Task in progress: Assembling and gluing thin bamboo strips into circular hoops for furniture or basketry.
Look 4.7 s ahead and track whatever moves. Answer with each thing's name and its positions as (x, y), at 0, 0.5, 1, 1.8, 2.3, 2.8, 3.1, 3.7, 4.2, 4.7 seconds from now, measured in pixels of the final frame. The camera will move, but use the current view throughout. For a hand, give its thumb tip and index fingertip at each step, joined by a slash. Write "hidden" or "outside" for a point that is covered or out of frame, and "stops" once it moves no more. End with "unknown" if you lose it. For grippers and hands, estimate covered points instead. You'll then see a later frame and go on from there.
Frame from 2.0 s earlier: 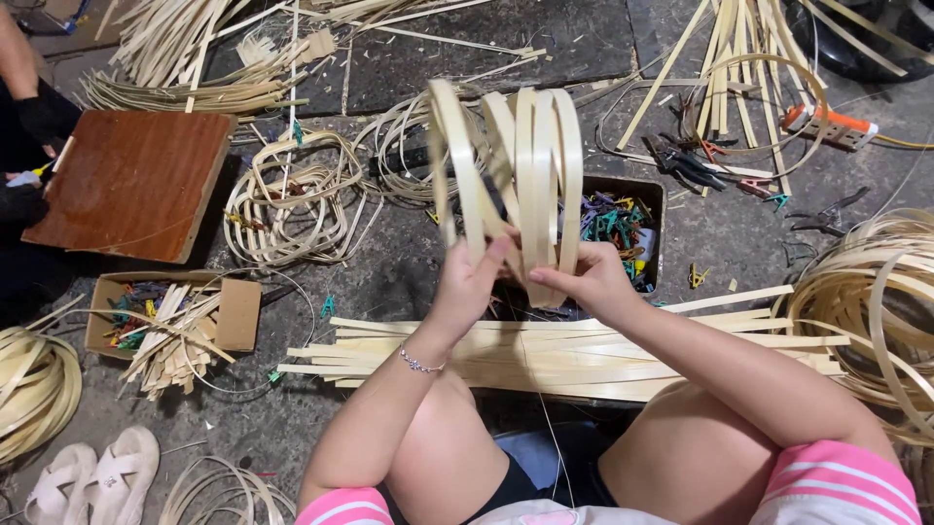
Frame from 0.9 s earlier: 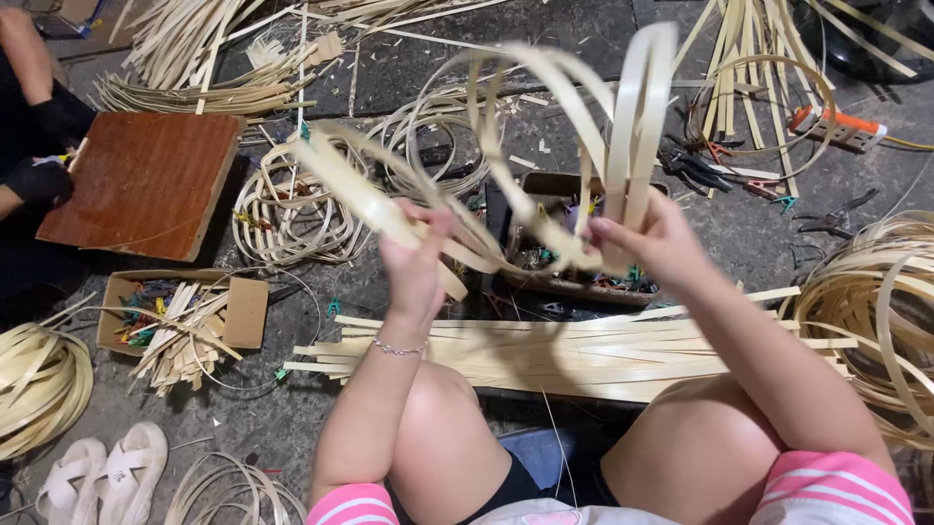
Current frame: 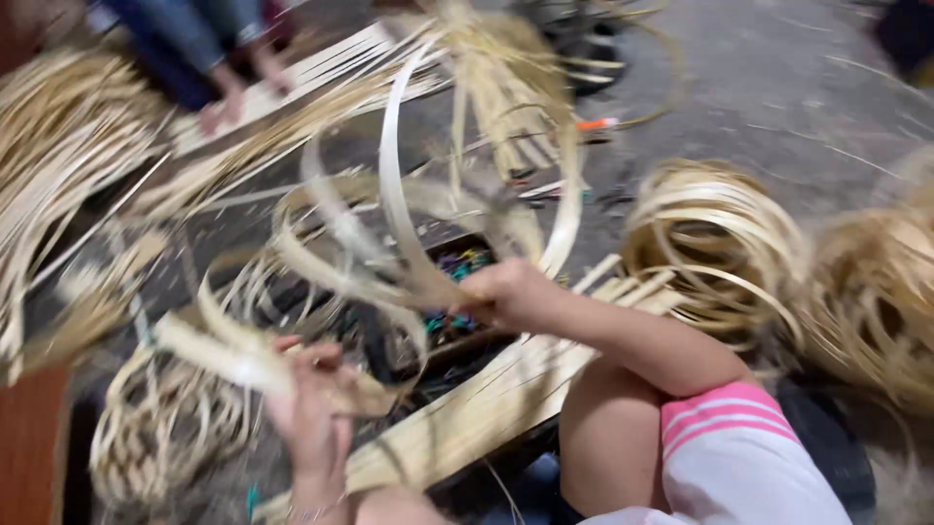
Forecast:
bunch of bamboo hoops: (387, 255) (315, 327) (339, 322) (238, 345) (242, 349) (251, 326) (255, 341) (267, 338) (246, 344) (202, 359)
left hand: (309, 359)/(296, 343) (294, 350)/(303, 330) (334, 341)/(344, 326) (240, 357)/(285, 301) (296, 334)/(294, 303) (320, 335)/(319, 321) (332, 337)/(330, 321) (348, 343)/(341, 327) (345, 345)/(339, 332) (340, 347)/(325, 322)
right hand: (467, 319)/(464, 308) (711, 291)/(710, 295) (564, 240)/(557, 230) (385, 333)/(377, 342) (378, 342)/(359, 327) (386, 306)/(376, 309) (383, 322)/(366, 303) (388, 339)/(380, 339) (390, 351)/(396, 349) (394, 365)/(400, 358)

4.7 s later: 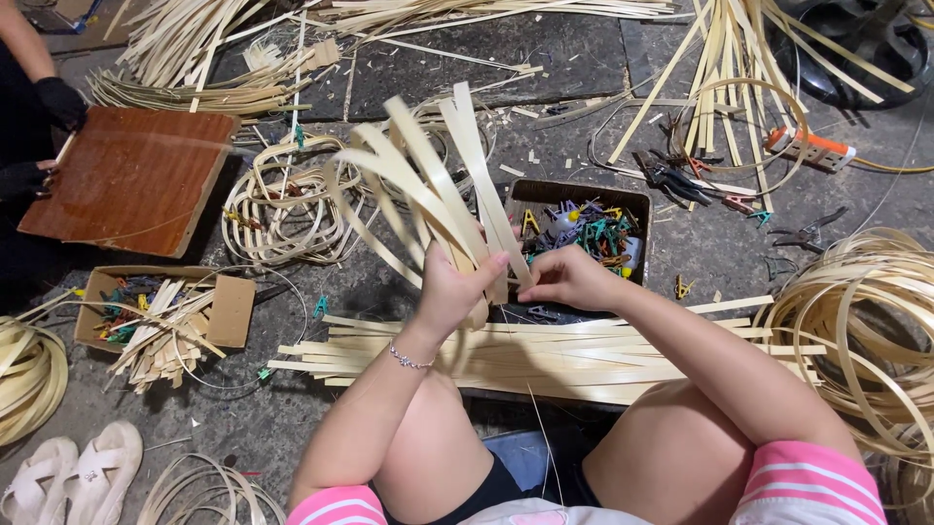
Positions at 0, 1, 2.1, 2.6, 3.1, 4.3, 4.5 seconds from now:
bunch of bamboo hoops: (435, 204) (435, 211) (424, 148) (444, 162) stops
left hand: (506, 255)/(503, 225) (504, 247)/(475, 190) (421, 192)/(422, 178) (396, 273)/(397, 250) (506, 312)/(506, 287) (532, 340)/(532, 319) (555, 340)/(559, 343)
right hand: (524, 296)/(532, 293) (526, 308)/(525, 299) (668, 365)/(646, 350) (621, 366)/(591, 337) (603, 334)/(590, 307) (634, 331)/(627, 316) (673, 319)/(663, 302)

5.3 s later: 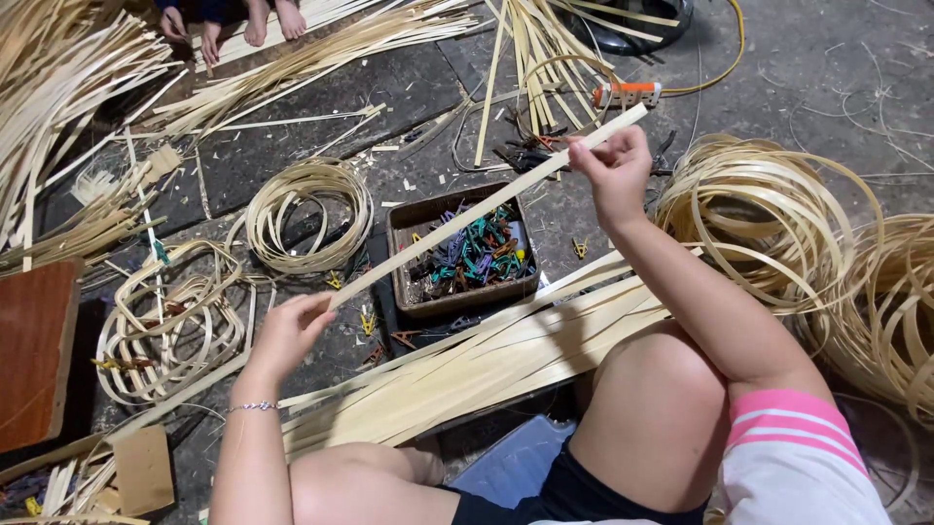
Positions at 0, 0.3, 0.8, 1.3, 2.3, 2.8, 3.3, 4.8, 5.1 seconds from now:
flat bamboo strip: (394, 262) (378, 250) (344, 329) (368, 402) (419, 276) (420, 274) (417, 275) (419, 284) (431, 266)
left hand: (333, 316)/(332, 296) (285, 309)/(289, 302) (196, 301)/(91, 333) (99, 335)/(139, 318) (435, 339)/(449, 316) (437, 338)/(450, 321) (435, 339)/(446, 308) (433, 338)/(443, 327) (421, 319)/(433, 313)
right hand: (570, 149)/(580, 134) (585, 138)/(605, 118) (576, 135)/(576, 105) (524, 187)/(513, 184) (461, 314)/(456, 304) (460, 316)/(454, 306) (458, 319)/(454, 305) (453, 321)/(453, 308) (461, 250)/(464, 243)

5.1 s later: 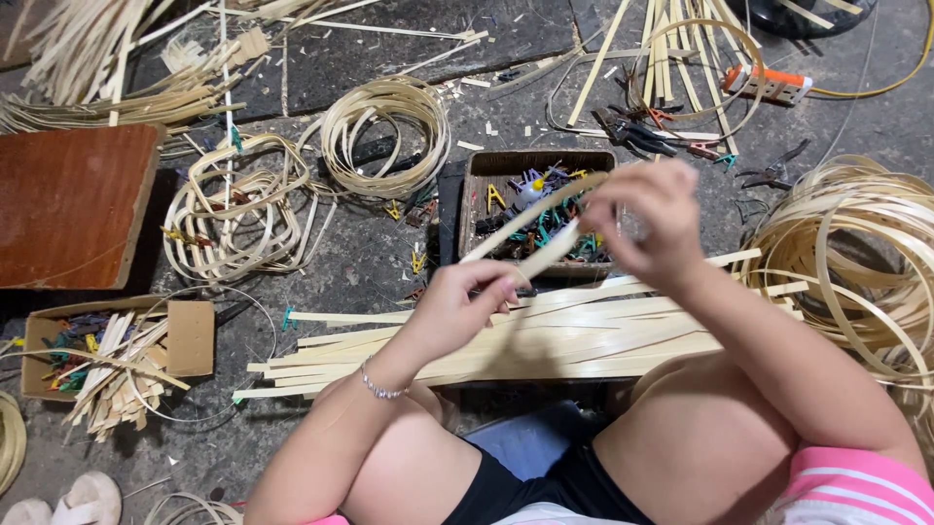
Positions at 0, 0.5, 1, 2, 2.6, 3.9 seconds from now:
flat bamboo strip: (540, 233) (484, 164) (435, 196) (436, 189) (440, 176) (427, 169)
teal clip: hidden hidden hidden (508, 226) (488, 234) (484, 245)
glue bottle with yellow cap: (531, 190) (531, 190) (531, 190) (531, 190) (531, 190) (565, 198)
left hand: (513, 286)/(524, 282) (464, 230)/(475, 228) (460, 238)/(460, 223) (453, 231)/(451, 223) (458, 227)/(457, 217) (461, 235)/(437, 187)
right hand: (580, 226)/(586, 219) (604, 261)/(590, 253) (579, 261)/(585, 248) (534, 237)/(526, 205) (512, 245)/(504, 228) (547, 209)/(566, 195)

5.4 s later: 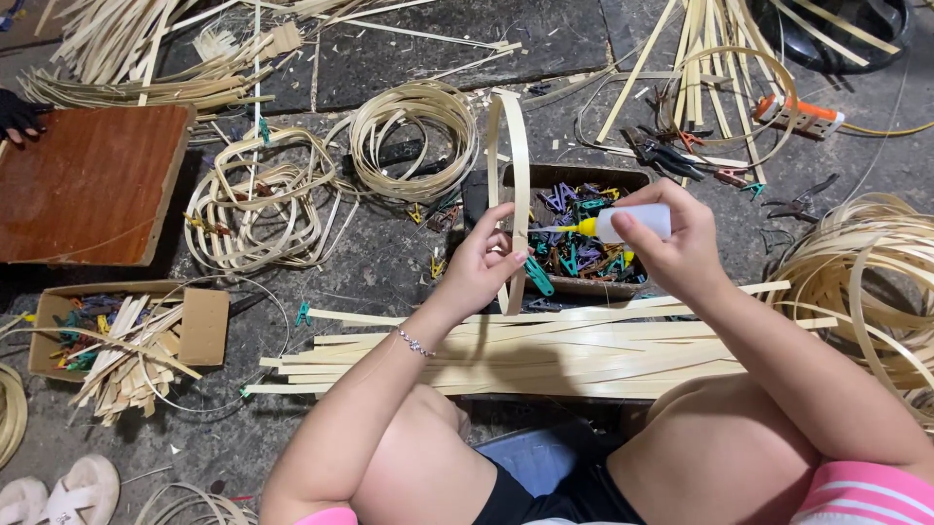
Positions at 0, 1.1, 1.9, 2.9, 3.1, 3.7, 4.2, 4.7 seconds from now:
flat bamboo strip: (509, 197) (510, 199) (487, 189) (472, 203) (471, 201) (470, 201) (473, 199) (501, 136)
teal clip: (537, 276) (534, 277) (521, 271) (510, 263) (508, 259) (509, 261) (506, 268) (537, 267)
glue bottle with yellow cap: (628, 225) (624, 235) (580, 171) (557, 148) (563, 159) (525, 224) (521, 237) (521, 237)
yellow clip: (535, 200) (535, 200) (535, 200) (535, 200) (535, 200) (544, 188) (549, 181) (579, 215)
left hand: (523, 256)/(515, 207) (522, 258)/(515, 210) (507, 254)/(500, 208) (493, 242)/(480, 198) (492, 240)/(479, 197) (492, 244)/(482, 199) (494, 250)/(485, 208) (521, 260)/(519, 231)
right hand: (618, 219)/(621, 212) (610, 231)/(620, 218) (584, 181)/(579, 161) (548, 169)/(552, 149) (556, 175)/(560, 145) (527, 233)/(530, 212) (552, 201)/(559, 187) (578, 239)/(567, 210)

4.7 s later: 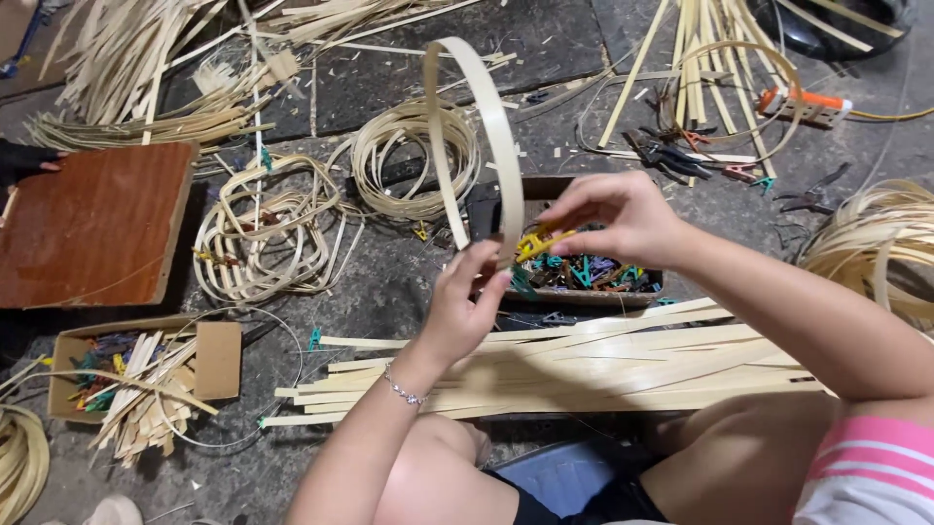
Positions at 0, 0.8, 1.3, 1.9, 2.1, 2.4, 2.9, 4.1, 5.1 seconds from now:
flat bamboo strip: (474, 153) (530, 127) (512, 145) (676, 200) outside outside (922, 217) (682, 199) (682, 199)
teal clip: (521, 280) (540, 269) (550, 264) hidden hidden hidden hidden hidden hidden
yellow clip: (537, 242) (571, 280) (545, 264) (669, 304) (896, 275) (880, 376) (817, 293) (660, 253) (660, 253)
flat bamboo strip: hidden hidden hidden hidden hidden hidden hidden (564, 346) (562, 324)
left hand: (505, 274)/(500, 245) (528, 291)/(541, 259) (518, 282)/(518, 264) (567, 308)/(566, 260) (556, 303)/(542, 246) (545, 301)/(530, 246) (510, 293)/(501, 252) (488, 350)/(491, 318) (541, 385)/(546, 326)
right hand: (559, 249)/(545, 221) (560, 301)/(553, 239) (562, 279)/(560, 251) (758, 236)/(756, 214) outside outside outside (677, 330)/(672, 322) (755, 345)/(744, 322)

